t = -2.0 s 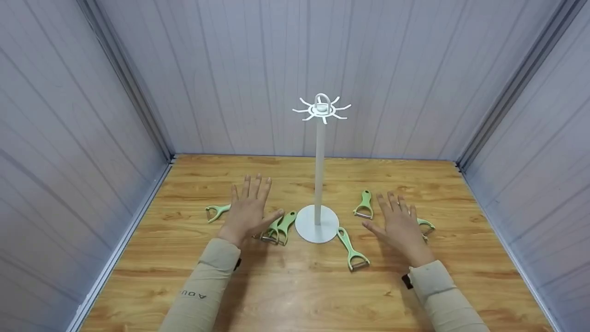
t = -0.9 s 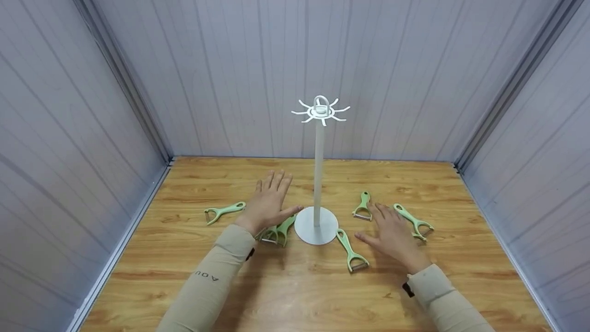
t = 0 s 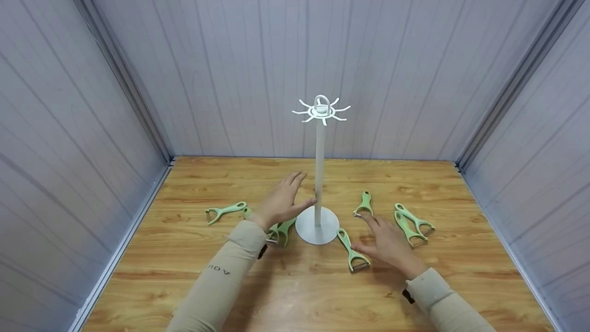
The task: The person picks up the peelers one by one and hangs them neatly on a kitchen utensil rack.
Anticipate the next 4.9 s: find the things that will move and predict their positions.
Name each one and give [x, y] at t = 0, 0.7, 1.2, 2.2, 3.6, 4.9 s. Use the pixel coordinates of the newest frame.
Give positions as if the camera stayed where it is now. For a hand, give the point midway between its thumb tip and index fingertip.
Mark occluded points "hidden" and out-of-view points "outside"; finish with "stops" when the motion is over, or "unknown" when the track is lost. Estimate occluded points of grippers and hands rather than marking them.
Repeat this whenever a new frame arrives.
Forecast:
pale green peeler: [351, 252] [351, 252] [350, 249] [348, 249] [350, 232] [356, 209]
left hand: [308, 184] [318, 177] stops
right hand: [352, 228] [348, 238] [344, 245] [343, 251] [349, 232] [351, 206]

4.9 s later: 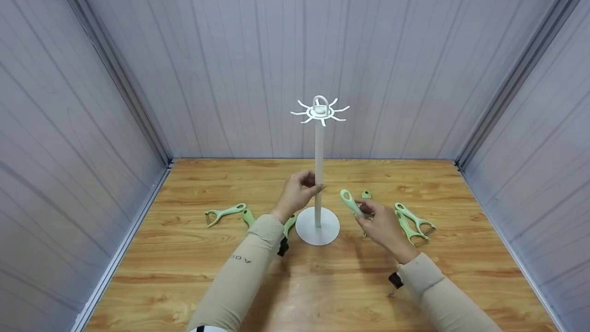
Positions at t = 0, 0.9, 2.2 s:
pale green peeler: [356, 209] [356, 188] [357, 151]
right hand: [351, 206] [351, 185] [354, 151]

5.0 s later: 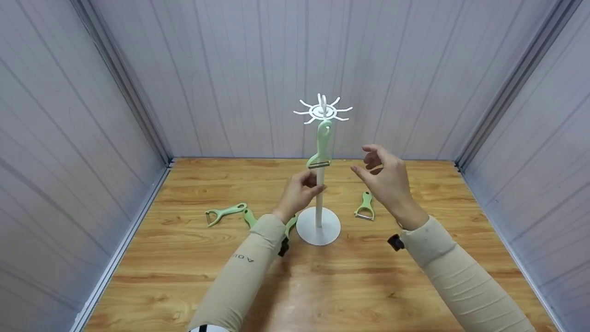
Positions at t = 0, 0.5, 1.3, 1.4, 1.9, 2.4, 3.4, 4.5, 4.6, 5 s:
right hand: [353, 157] [363, 164] [367, 171] [368, 172] [366, 174] [364, 177] [364, 183] [358, 198] [356, 202] [358, 205]

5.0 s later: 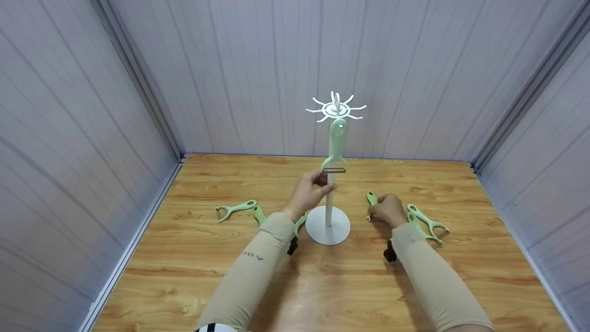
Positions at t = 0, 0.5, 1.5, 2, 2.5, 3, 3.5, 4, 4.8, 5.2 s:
green peeler: [373, 205] [368, 212] [369, 195] [371, 189] [371, 181] [372, 176] [375, 169] [376, 158] [376, 142] [369, 137]
right hand: [368, 205] [365, 212] [366, 196] [368, 189] [368, 182] [369, 177] [370, 170] [372, 162] [373, 147] [366, 142]

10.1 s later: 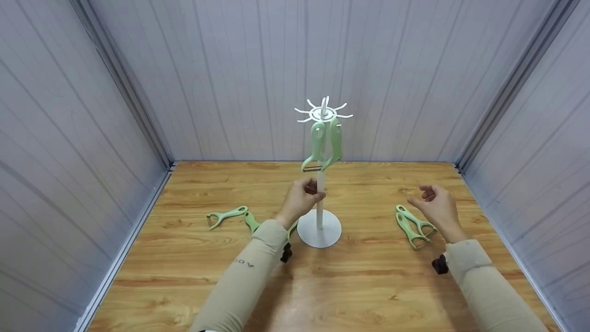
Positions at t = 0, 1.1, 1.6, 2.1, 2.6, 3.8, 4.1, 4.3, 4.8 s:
green peeler: [410, 232] [410, 232] [409, 227] [411, 227] [406, 232] [400, 218] [397, 212] [394, 209] [390, 203]
right hand: [409, 191] [404, 224] [405, 229] [408, 231] [407, 233] [397, 218] [392, 211] [390, 208] [385, 203]

